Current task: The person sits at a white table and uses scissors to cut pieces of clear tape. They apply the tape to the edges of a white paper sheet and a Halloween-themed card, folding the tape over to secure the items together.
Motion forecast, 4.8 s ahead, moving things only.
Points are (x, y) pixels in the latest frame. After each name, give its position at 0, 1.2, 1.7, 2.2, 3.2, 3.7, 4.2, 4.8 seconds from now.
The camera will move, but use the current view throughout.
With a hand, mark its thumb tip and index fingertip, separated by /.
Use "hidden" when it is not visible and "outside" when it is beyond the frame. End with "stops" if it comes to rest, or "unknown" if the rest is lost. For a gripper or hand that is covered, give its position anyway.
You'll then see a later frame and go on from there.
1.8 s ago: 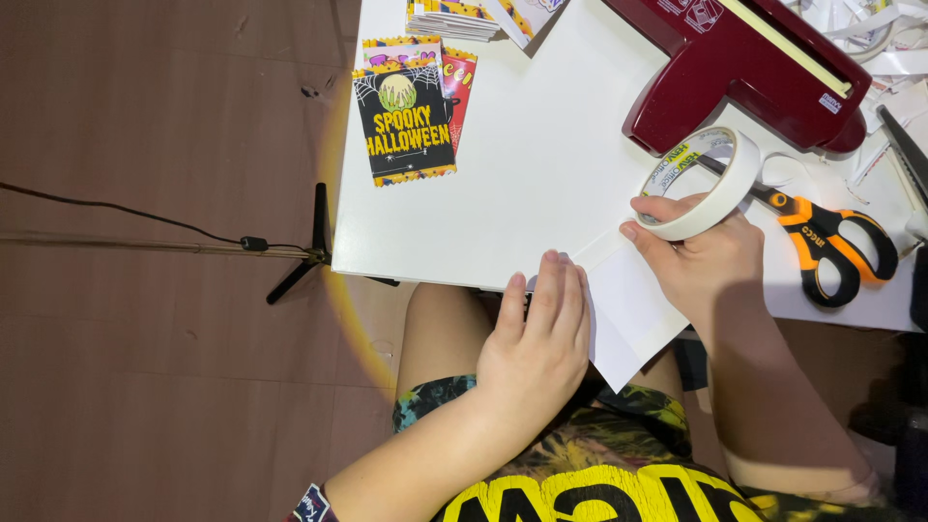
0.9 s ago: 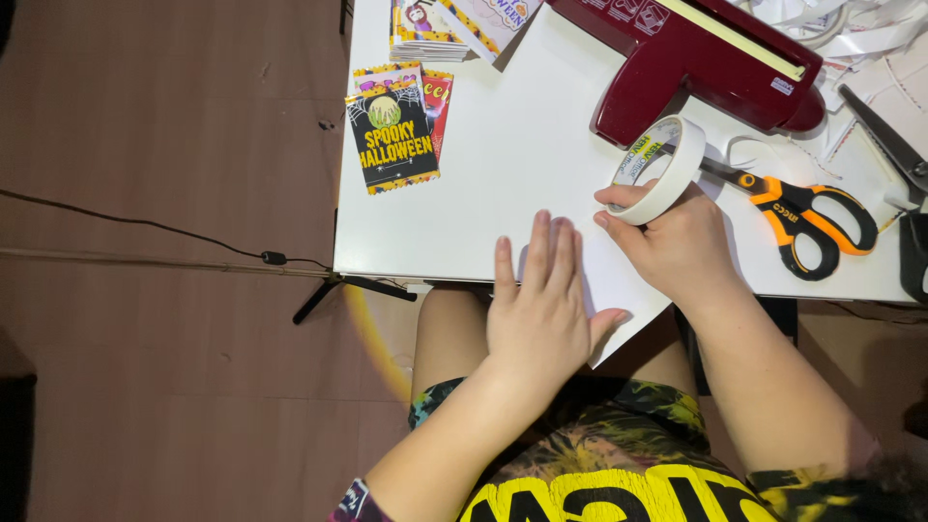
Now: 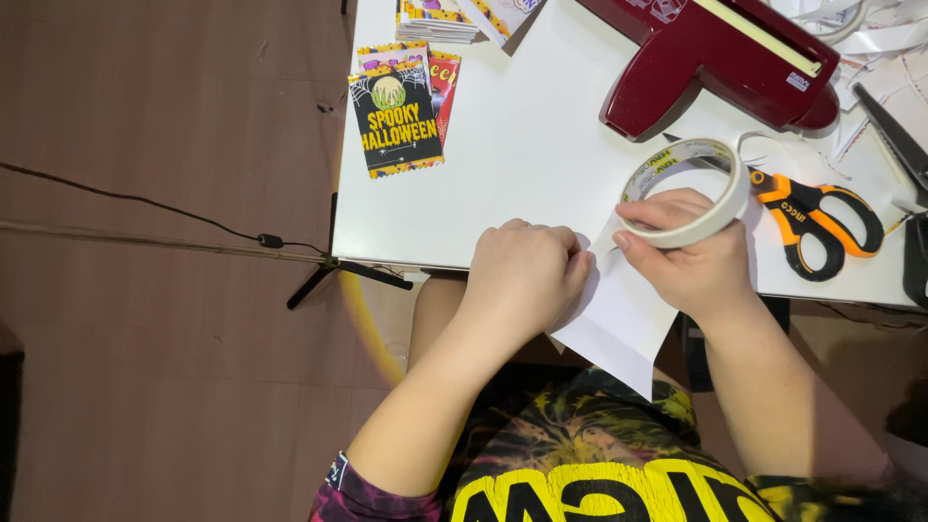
wide white tape roll: (684, 191) (637, 157) (593, 166) (576, 159) (571, 157) (568, 156) (563, 152) (543, 152)
white paper sheet with Halloween print: (616, 309) (567, 289) (610, 268) (607, 266) (603, 267) stops
orange and black scissors: (795, 206) (795, 206) (795, 206) (781, 209) (676, 327) (667, 300) (663, 295) (687, 303)
left hand: (577, 255)/(567, 262) (535, 202)/(520, 202) (560, 216)/(541, 185) (548, 212)/(537, 205) (550, 210)/(533, 211) (544, 210)/(528, 208) (537, 205)/(527, 197) (530, 200)/(517, 204)
right hand: (619, 227)/(620, 210) (588, 203)/(596, 197) (658, 231)/(672, 192) (811, 259)/(811, 204) (730, 345)/(637, 325) (726, 297)/(635, 300) (722, 292)/(635, 300) (745, 303)/(659, 301)

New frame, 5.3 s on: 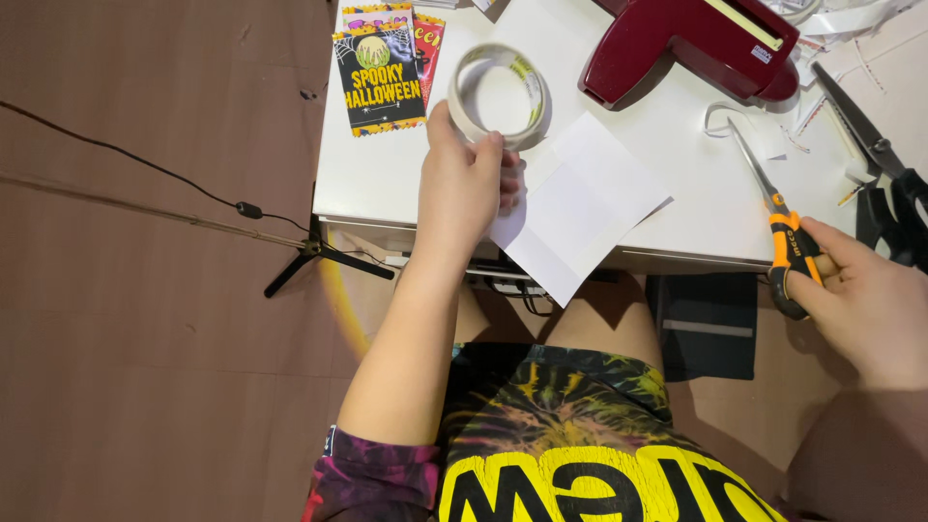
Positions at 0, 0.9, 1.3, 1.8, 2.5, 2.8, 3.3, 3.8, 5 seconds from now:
white paper sheet with Halloween print: (577, 207) (594, 205) (579, 215) (575, 214) (579, 203) (570, 210) (551, 227) (570, 221) (576, 193)
orange and black scissors: (784, 232) (802, 176) stops
left hand: (488, 138)/(460, 115) (542, 216)/(546, 188) (537, 224)/(546, 189) (528, 234)/(534, 202) (520, 216)/(526, 185) (522, 252)/(510, 209) (538, 256)/(540, 218) (531, 226)/(561, 192) (573, 228)/(585, 200)
right hand: (798, 276)/(806, 220) (738, 195)/(720, 164) (596, 197)/(580, 169) (584, 189)/(571, 150) (607, 238)/(612, 204) (643, 204)/(674, 161) (571, 273)/(568, 265) (630, 210)/(623, 193) (601, 210)/(610, 174)

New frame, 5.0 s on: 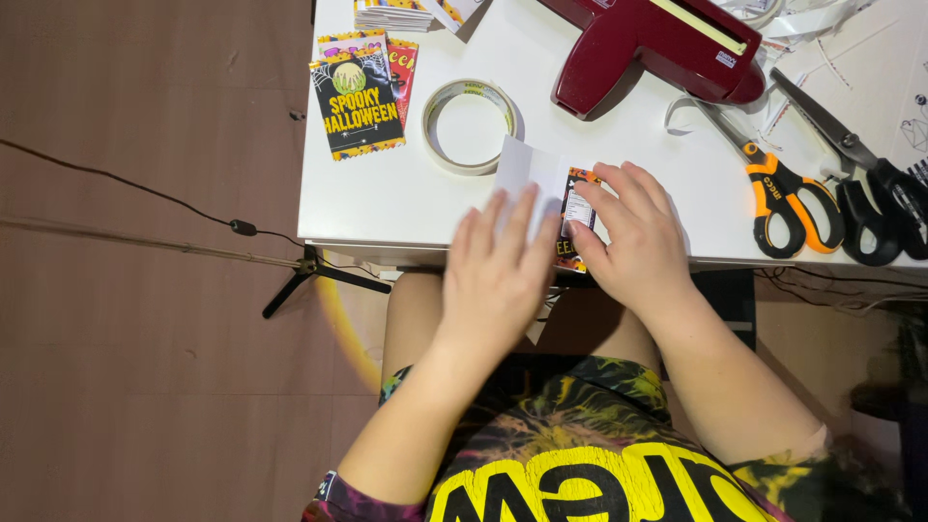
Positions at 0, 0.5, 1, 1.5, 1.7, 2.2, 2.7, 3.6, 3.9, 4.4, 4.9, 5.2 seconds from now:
narrow white tape roll: hidden outside outside (820, 9) (812, 73) (701, 297) (678, 381) (684, 393) (703, 402) (737, 268) (678, 251) (747, 188)
white paper sheet with Halloween print: (548, 206) (545, 196) (538, 190) stops
left hand: (546, 241)/(555, 214) (551, 256)/(574, 234) (518, 251)/(538, 236) (531, 267)/(554, 242) (569, 290)/(587, 266) (595, 323)/(594, 276) (624, 364)/(636, 316) (630, 380)/(634, 358) (621, 367)/(606, 350) (589, 312)/(575, 317) (586, 287)/(555, 239) (567, 281)/(561, 253)
right hand: (575, 220)/(581, 185) (772, 75)/(770, 55) (756, 21)/(755, 12) outside/(875, 5) (926, 60)/(877, 67) (775, 318)/(759, 322) (759, 408)/(735, 396) (760, 407)/(731, 407) (827, 384)/(720, 419) (650, 302)/(642, 279) (643, 300)/(637, 285) (650, 229)/(675, 224)

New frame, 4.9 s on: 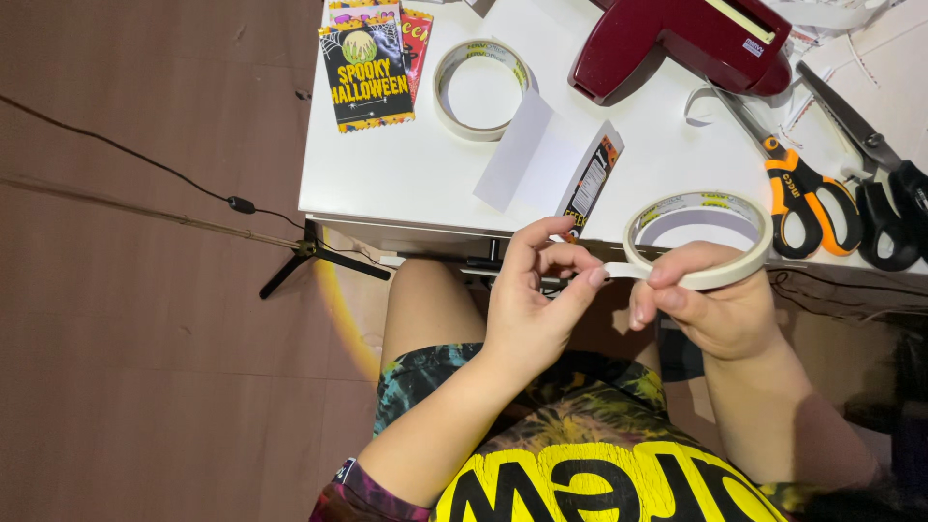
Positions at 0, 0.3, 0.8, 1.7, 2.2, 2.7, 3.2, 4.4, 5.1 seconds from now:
narrow white tape roll: (697, 241) (773, 180) (629, 132) (620, 138) (619, 138) (623, 135) (620, 138) (625, 144) (627, 110)
left hand: (597, 275)/(567, 225) (577, 269)/(573, 239) (546, 264)/(560, 238) (540, 264)/(555, 239) (534, 259)/(555, 239) (535, 259)/(556, 239) (535, 261)/(556, 239) (533, 262)/(559, 234) (548, 229)/(553, 208)
right hand: (656, 292)/(651, 275) (666, 220)/(692, 216) (558, 201)/(571, 179) (554, 202)/(562, 183) (554, 200)/(560, 185) (556, 200)/(563, 184) (555, 201)/(561, 187) (561, 198)/(563, 184) (572, 172)/(578, 161)

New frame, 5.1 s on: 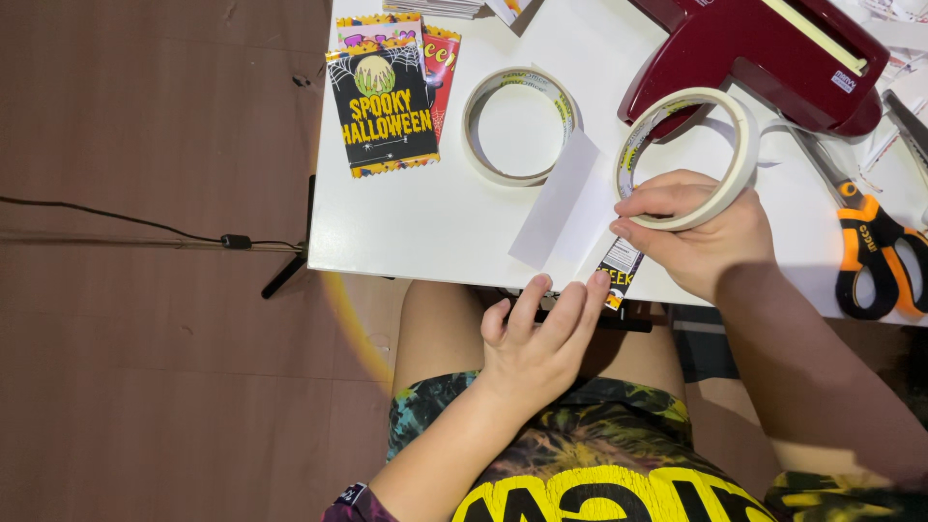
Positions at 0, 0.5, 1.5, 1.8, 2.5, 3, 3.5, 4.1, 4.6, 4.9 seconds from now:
narrow white tape roll: (686, 158) (696, 178) (691, 186) (696, 175) (717, 135) (703, 142) (688, 145) (669, 137) (676, 169) (676, 144)
white paper sheet with Halloween print: (583, 218) (582, 216) (585, 219) (586, 220) (591, 214) (590, 215) (589, 214) (591, 209) (569, 232) (574, 232)
left hand: (591, 298)/(598, 275) (588, 304)/(600, 277) (633, 313)/(594, 242) (604, 338)/(587, 277) (614, 297)/(604, 236) (601, 290)/(607, 232) (605, 296)/(606, 234) (658, 300)/(613, 216) (627, 300)/(602, 243) (631, 291)/(607, 241)
right hand: (615, 223)/(624, 212) (610, 226)/(619, 205) (619, 217)/(616, 208) (620, 220)/(621, 203) (636, 198)/(644, 184) (623, 193)/(636, 170) (619, 191)/(635, 171) (635, 192)/(642, 164) (623, 223)/(628, 198) (635, 204)/(636, 189)

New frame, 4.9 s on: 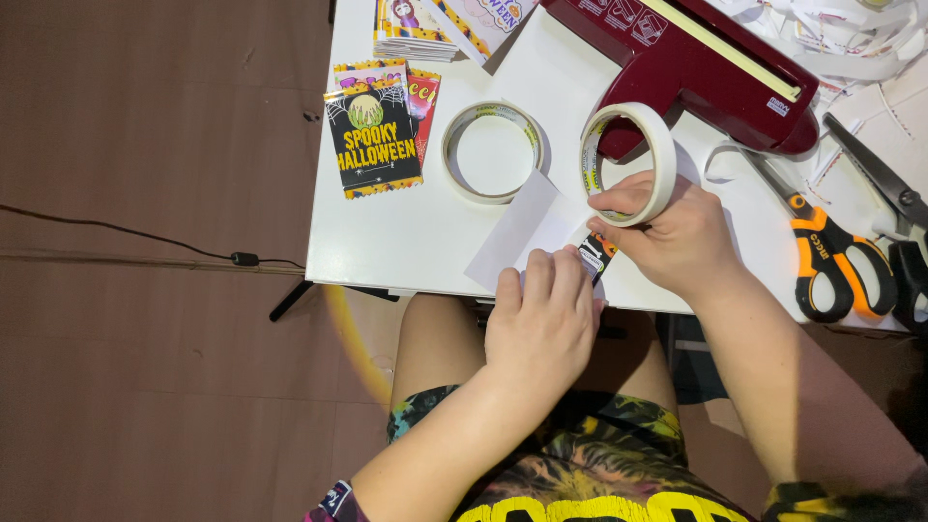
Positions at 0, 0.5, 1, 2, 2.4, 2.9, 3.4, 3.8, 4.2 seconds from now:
narrow white tape roll: (628, 164) (610, 166) (608, 162) (543, 215) (541, 213) (541, 216) (540, 217) (541, 216) (531, 220)
orange and black scissors: (818, 233) (818, 233) (818, 233) (815, 238) (815, 308) (671, 369) (662, 354) (664, 355) (742, 320)
left hand: (597, 296)/(573, 251) (592, 300)/(570, 256) (580, 325)/(559, 282) (555, 313)/(555, 283) (533, 260)/(552, 260) (534, 261)/(555, 266) (534, 260)/(554, 264) (538, 262)/(555, 262) (553, 255)/(563, 262)
right hand: (597, 217)/(596, 204) (591, 213)/(593, 199) (588, 216)/(593, 195) (837, 291)/(834, 229) (812, 354)/(811, 298) (726, 399)/(659, 371) (710, 384)/(651, 360) (711, 389)/(654, 360) (754, 365)/(739, 320)

